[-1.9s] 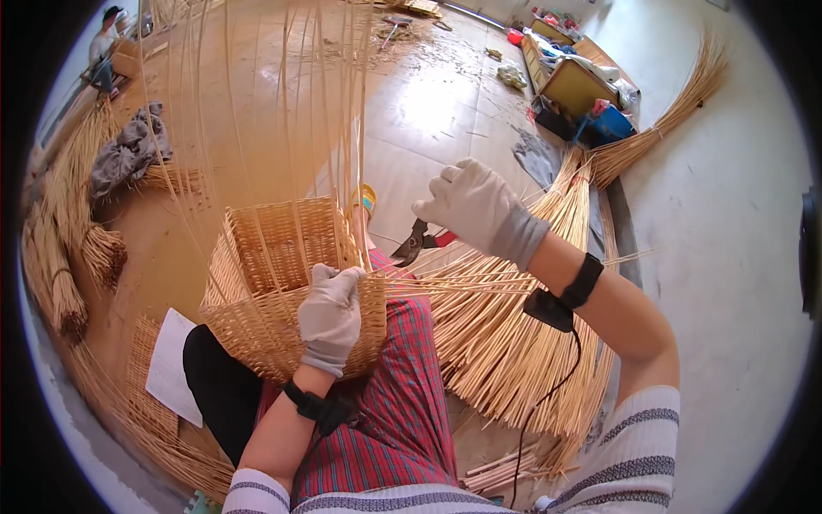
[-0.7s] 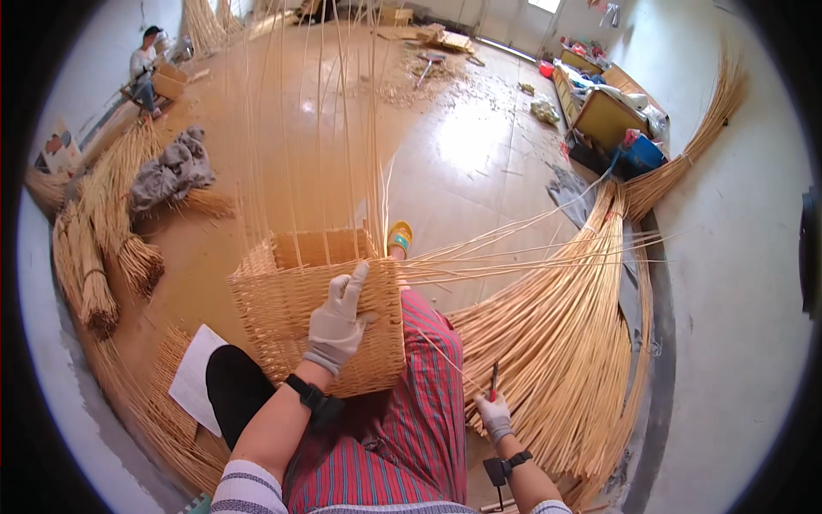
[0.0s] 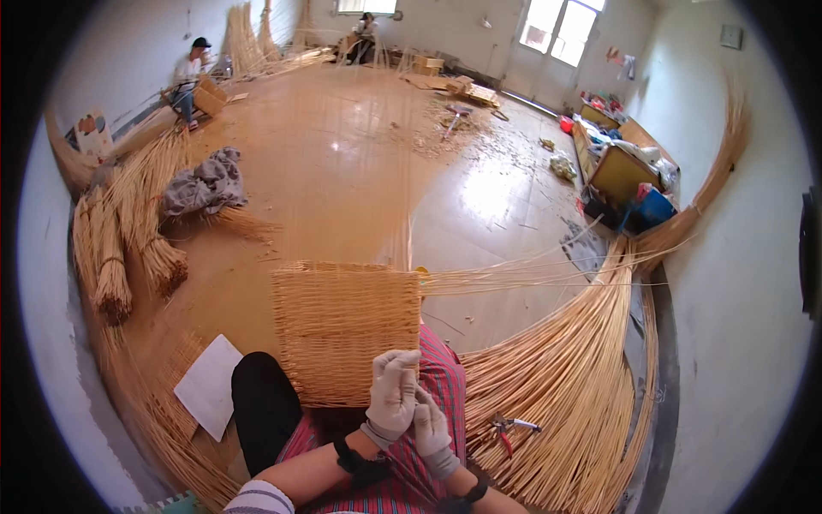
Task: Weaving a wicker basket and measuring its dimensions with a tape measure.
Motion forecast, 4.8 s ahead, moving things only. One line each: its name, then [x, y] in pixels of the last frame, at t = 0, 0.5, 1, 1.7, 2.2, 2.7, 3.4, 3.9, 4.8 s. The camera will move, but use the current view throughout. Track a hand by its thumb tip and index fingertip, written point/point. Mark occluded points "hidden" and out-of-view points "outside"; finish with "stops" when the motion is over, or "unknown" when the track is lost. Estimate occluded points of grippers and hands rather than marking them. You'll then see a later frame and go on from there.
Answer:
square wicker basket: [347, 334] [347, 334] [348, 332] [350, 300] stops
small tape measure: [413, 413] [414, 419] [410, 377] [384, 329] [388, 330] [396, 334] [412, 323] [412, 322] [364, 331]
left hand: [414, 374]/[418, 357] [397, 392]/[390, 394] [345, 388]/[335, 365] [328, 377]/[337, 349] [319, 373]/[338, 350] [328, 388]/[339, 359] [323, 386]/[337, 357] [324, 386]/[337, 354] [333, 396]/[338, 357]
right hand: [414, 406]/[412, 379] [409, 407]/[418, 374] [418, 396]/[421, 402] [385, 392]/[382, 403] [389, 393]/[388, 401] [391, 386]/[390, 389] [414, 374]/[411, 381] [415, 376]/[412, 384] [365, 389]/[360, 396]

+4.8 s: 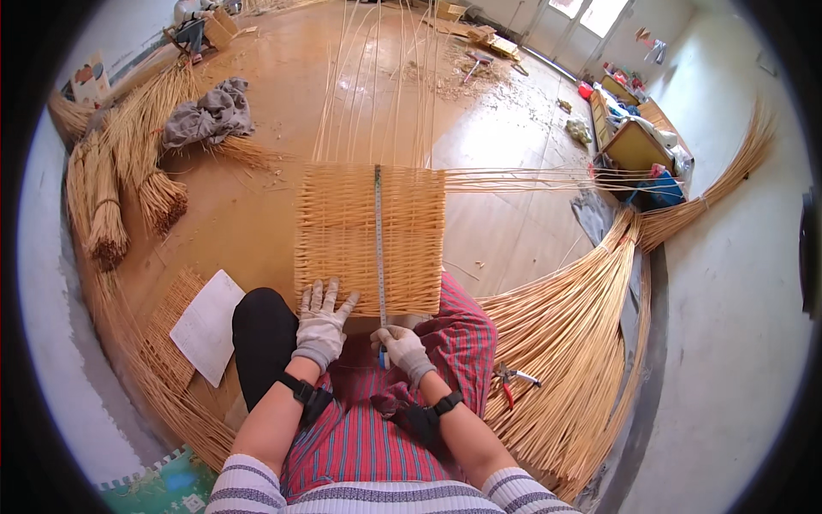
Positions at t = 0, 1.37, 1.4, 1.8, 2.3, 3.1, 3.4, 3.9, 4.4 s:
square wicker basket: [370, 240] [366, 290] [366, 290] [365, 290] [370, 291] [364, 286] [365, 287] [311, 241] [304, 239]
small tape measure: [380, 267] [377, 315] [378, 315] [370, 304] [408, 277] [420, 275] [409, 297] [285, 183] [392, 280]
left hand: [344, 337]/[353, 294] [296, 287]/[280, 261] [296, 288]/[279, 261] [294, 286]/[282, 260] [279, 276]/[279, 266] [271, 274]/[263, 255] [296, 299]/[279, 269] [346, 289]/[306, 250] [263, 265]/[236, 233]
right hand: [377, 330]/[371, 337] [462, 326]/[470, 329] [463, 324]/[472, 327] [458, 318]/[469, 321] [488, 271]/[493, 273] [482, 273]/[488, 276] [455, 329]/[455, 328] [345, 256]/[334, 258] [389, 267]/[377, 275]

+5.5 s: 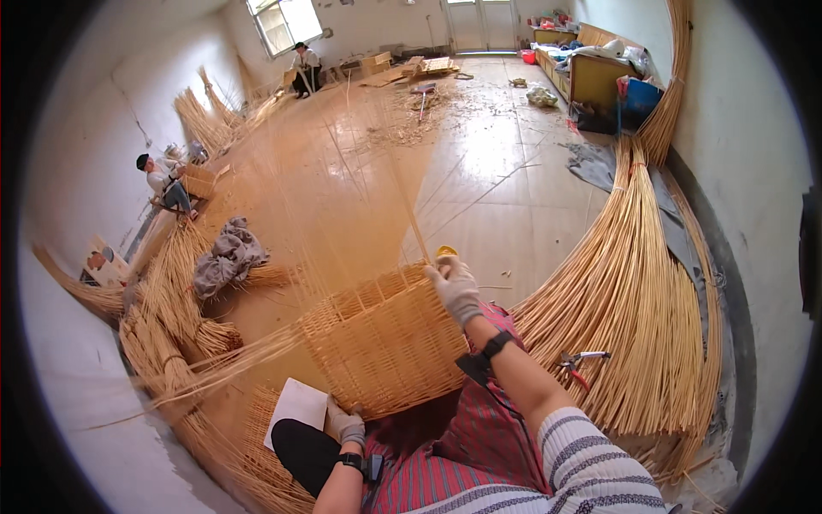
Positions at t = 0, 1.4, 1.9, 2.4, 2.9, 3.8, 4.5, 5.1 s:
square wicker basket: [383, 341] [383, 346] [389, 351] [383, 348] [382, 353] [382, 354] [367, 357] [371, 352]
left hand: [356, 406]/[331, 390] [435, 338]/[417, 300] [439, 326]/[432, 302] [437, 331]/[438, 314] [430, 335]/[428, 316] [379, 381]/[374, 370] [324, 404]/[311, 391] [317, 404]/[313, 399]
right hand: [428, 268]/[440, 262] [440, 311]/[448, 299] [471, 368]/[462, 352] [442, 267]/[452, 248] [501, 262]/[514, 255] [434, 337]/[433, 305] [321, 466]/[291, 457] [377, 330]/[380, 324]

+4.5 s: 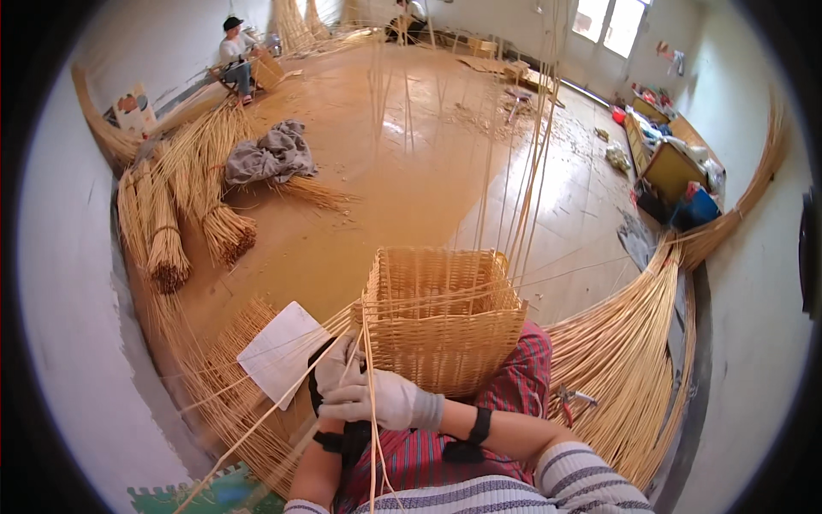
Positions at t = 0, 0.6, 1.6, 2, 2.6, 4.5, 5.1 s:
left hand: [357, 350]/[345, 330] [358, 349]/[352, 341] [401, 335]/[381, 300] [405, 319]/[385, 288] [401, 314]/[390, 293] [484, 333]/[504, 306] [343, 348]/[342, 346]
right hand: [352, 420]/[322, 402] [462, 299]/[469, 295] [388, 278]/[390, 270] [487, 304]/[486, 298] [439, 235]/[450, 207] [528, 294]/[530, 290] [393, 384]/[382, 370]

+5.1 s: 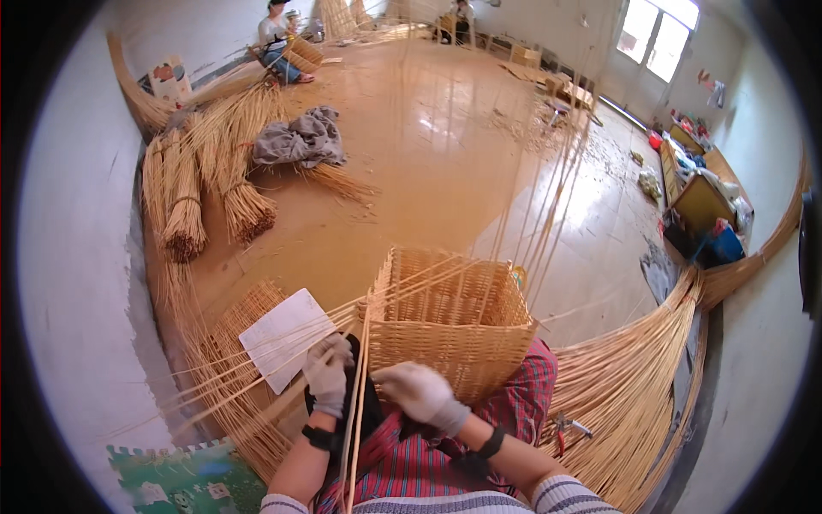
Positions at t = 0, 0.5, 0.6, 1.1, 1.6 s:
left hand: [342, 344]/[342, 342] [328, 300]/[336, 296] [311, 298]/[324, 296] [383, 325]/[366, 293] [387, 318]/[373, 298]
right hand: [387, 388]/[378, 373] [390, 411]/[402, 415] [453, 337]/[446, 353] [473, 331]/[472, 327] [399, 264]/[428, 217]

